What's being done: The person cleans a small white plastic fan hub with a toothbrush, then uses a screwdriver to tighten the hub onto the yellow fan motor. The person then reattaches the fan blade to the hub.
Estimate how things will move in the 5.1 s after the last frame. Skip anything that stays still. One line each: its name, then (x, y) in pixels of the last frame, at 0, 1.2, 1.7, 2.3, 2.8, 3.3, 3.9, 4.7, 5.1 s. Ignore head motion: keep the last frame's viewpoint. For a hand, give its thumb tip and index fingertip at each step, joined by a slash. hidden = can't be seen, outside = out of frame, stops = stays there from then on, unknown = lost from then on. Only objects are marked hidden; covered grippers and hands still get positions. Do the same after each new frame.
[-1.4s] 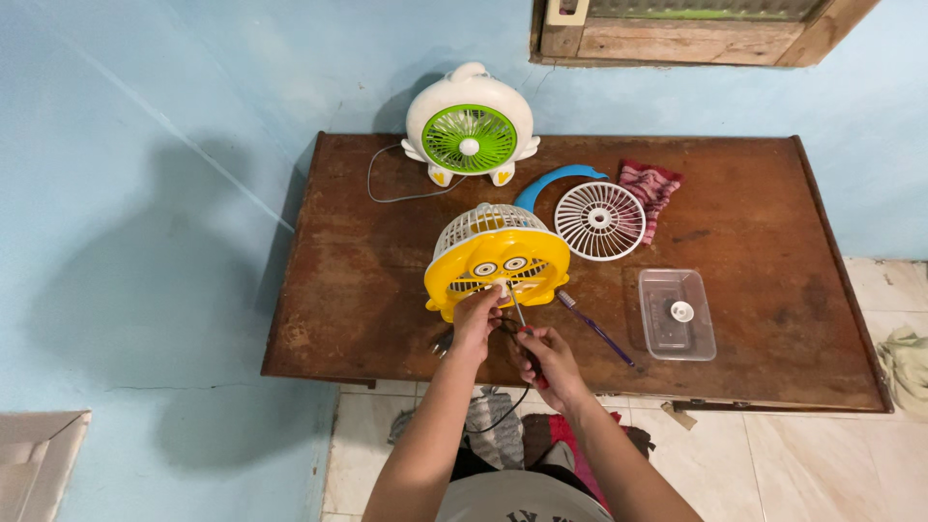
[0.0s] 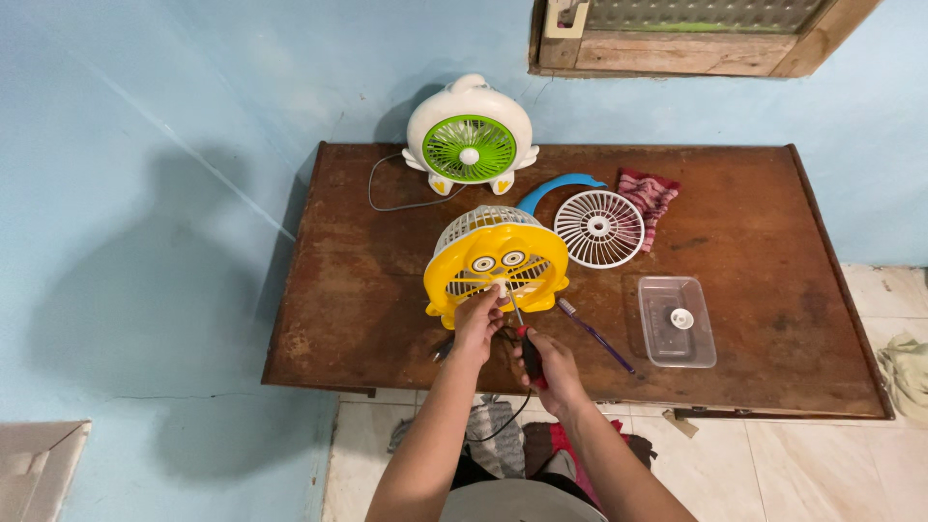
left hand: (496, 289)/(499, 293) (495, 287)/(500, 289) (494, 288)/(499, 290) (511, 320)/(520, 316) (521, 318)/(522, 318) (514, 334)/(523, 328) stops
right hand: (533, 332)/(524, 337) (532, 333)/(526, 344) (532, 331)/(525, 339) (533, 334)/(516, 339) (517, 357)/(530, 349) (535, 346)/(516, 350) (539, 350)/(526, 356) (534, 351)/(520, 355) (523, 354)/(528, 358)

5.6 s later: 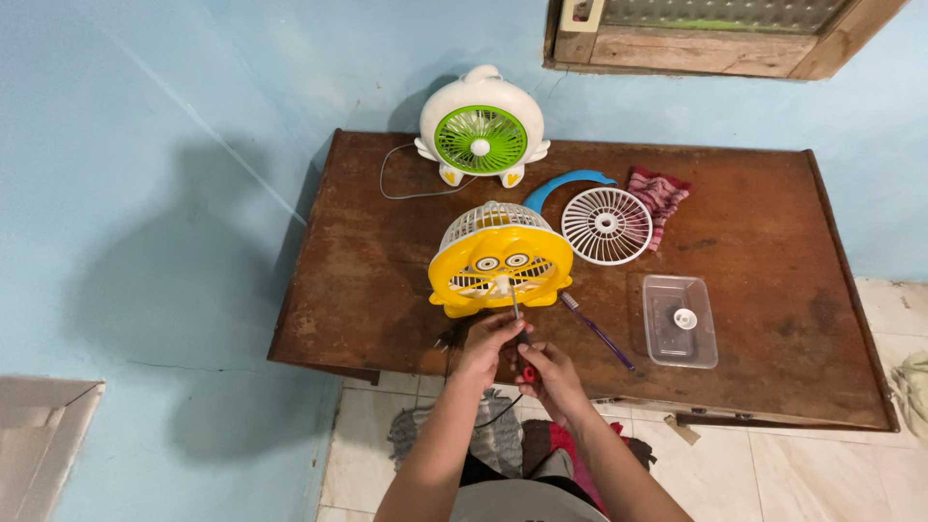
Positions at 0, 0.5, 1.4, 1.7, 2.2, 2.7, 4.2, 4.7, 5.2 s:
red and black screwdriver: (522, 341) (523, 340) (519, 342) (523, 342) (568, 346) (650, 341) (637, 324) (644, 314) (678, 301)
clear plastic container: (679, 320) (679, 320) (679, 320) (679, 320) (679, 320) (679, 320) (684, 337) (674, 346) (685, 336)
left hand: (520, 322)/(522, 317) (519, 321)/(525, 318) (518, 323)/(522, 323) (524, 326)/(530, 326) (580, 329)/(591, 335) (665, 323)/(671, 329) (653, 306)/(659, 312) (660, 308)/(668, 313) (705, 303)/(699, 293)
right hand: (525, 346)/(524, 352) (537, 341)/(522, 350) (526, 346)/(521, 353) (529, 352)/(528, 360) (598, 386)/(596, 379) (697, 342)/(697, 323) (673, 345)/(682, 324) (649, 343)/(648, 340) (709, 319)/(707, 312)

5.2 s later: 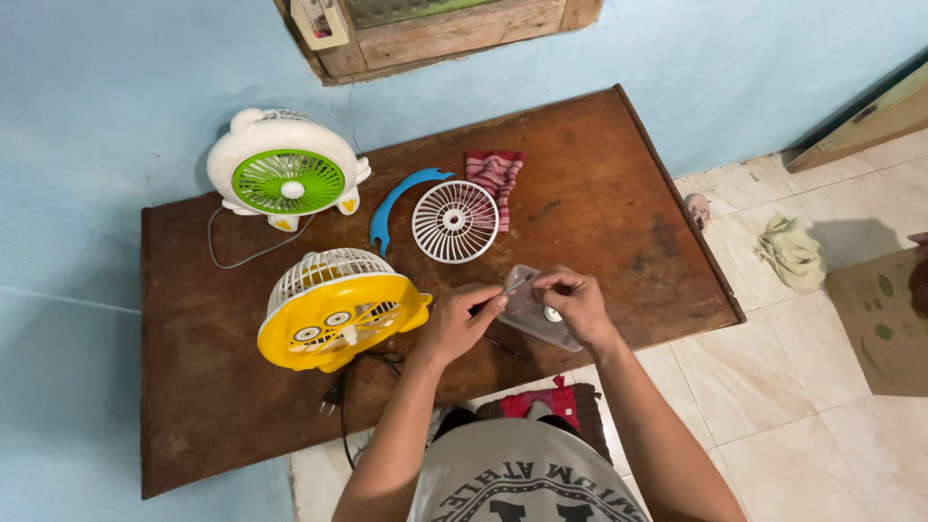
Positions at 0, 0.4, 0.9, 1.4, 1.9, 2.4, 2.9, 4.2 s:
red and black screwdriver: (484, 303) (499, 314) (494, 335) (482, 363) (396, 391) (362, 400) (367, 387) (371, 382)
small metal screw: (529, 281) (541, 293) (536, 311) (502, 329) (349, 356) hidden hidden hidden
left hand: (506, 298)/(503, 286) (511, 316)/(510, 304) (509, 335)/(508, 322) (495, 365)/(501, 369) (360, 382)/(372, 364) (349, 389)/(359, 371) (355, 370)/(369, 359) (360, 366)/(367, 355)
right hand: (540, 294)/(537, 287) (557, 296)/(555, 280) (550, 313)/(544, 306) (502, 359)/(492, 326) (418, 413)/(411, 389) (376, 427)/(377, 411) (378, 415)/(379, 404) (374, 412)/(382, 394)

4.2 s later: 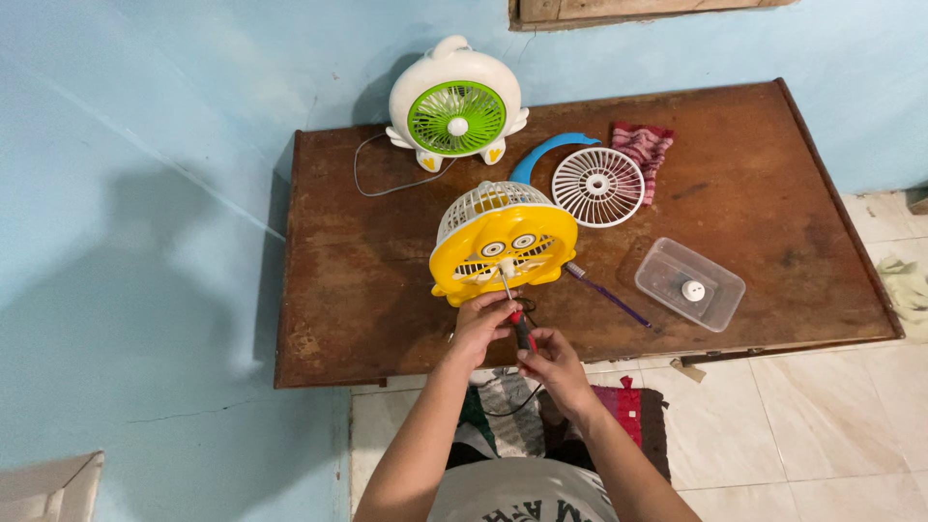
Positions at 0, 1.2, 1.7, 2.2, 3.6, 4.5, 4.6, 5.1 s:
red and black screwdriver: (519, 322) (504, 324) (498, 330) (493, 335) (503, 328) stops
left hand: (512, 305)/(514, 297) (512, 327)/(513, 312) (495, 327)/(498, 316) (487, 333)/(496, 332) (500, 313)/(506, 308) stops
right hand: (523, 350)/(527, 336) (514, 351)/(518, 345) (518, 349)/(512, 347) (519, 353)/(510, 353) (515, 338)/(514, 338) (509, 343)/(514, 337) (507, 341)/(507, 336) (513, 344)/(507, 344)

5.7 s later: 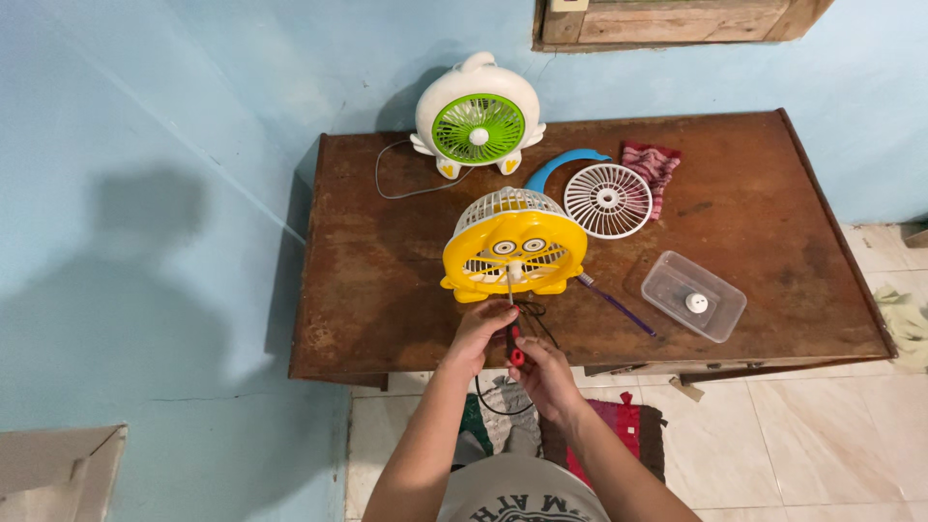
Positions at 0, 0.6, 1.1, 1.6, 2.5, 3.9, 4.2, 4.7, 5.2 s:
red and black screwdriver: (513, 328) (516, 324) (516, 323) (527, 329) (564, 336) (573, 322) (563, 323) (556, 323) (553, 323)
yellow cartoon fan: (513, 245) (513, 245) (513, 245) (513, 245) (517, 267) (510, 260) stops
left hand: (514, 311)/(512, 307) (515, 313)/(520, 307) (509, 312)/(519, 308) (488, 303)/(492, 293) (488, 302)/(471, 263) (510, 288)/(515, 287) stops
right hand: (522, 341)/(518, 343) (517, 341)/(514, 347) (513, 343)/(520, 343) (535, 351)/(530, 351) (576, 357)/(579, 346) (588, 330)/(575, 318) (574, 331)/(564, 317) (563, 339)/(559, 321) (555, 340)/(557, 317)

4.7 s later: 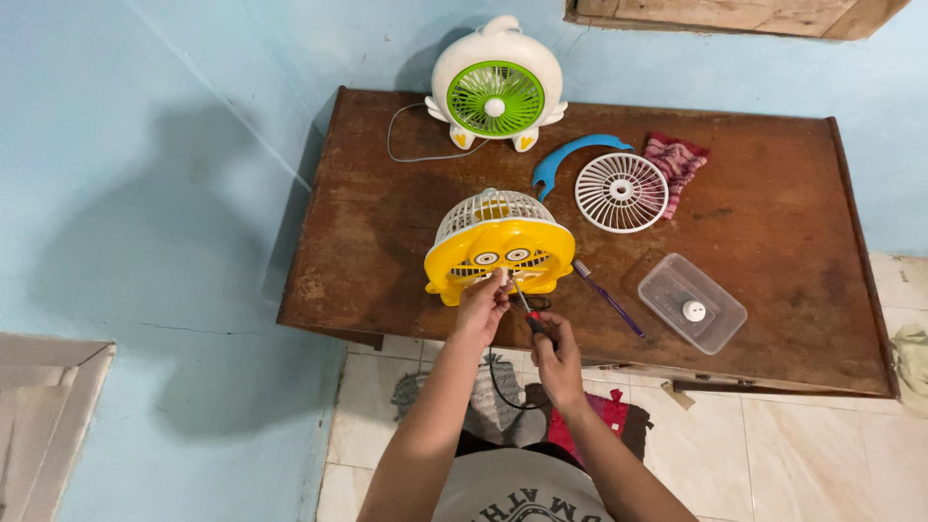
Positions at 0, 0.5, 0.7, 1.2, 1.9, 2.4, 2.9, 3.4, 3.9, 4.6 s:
red and black screwdriver: (535, 319) (528, 320) (528, 319) (527, 320) (523, 321) (523, 321) (517, 321) (523, 320) (520, 322) (502, 324)
left hand: (498, 272)/(504, 279) (500, 273)/(503, 279) (501, 273)/(505, 278) (503, 272)/(507, 277) (502, 273)/(506, 277) (499, 274)/(503, 277) (499, 273)/(503, 277) (497, 275)/(500, 276) (472, 285)/(477, 276) (479, 274)/(488, 276)
right hand: (539, 336)/(539, 317) (528, 337)/(532, 315) (529, 339)/(531, 315) (523, 334)/(536, 314) (516, 332)/(526, 321) (518, 326)/(529, 315) (516, 316)/(511, 331) (516, 316)/(514, 330) (518, 327)/(519, 327) (499, 328)/(501, 328)

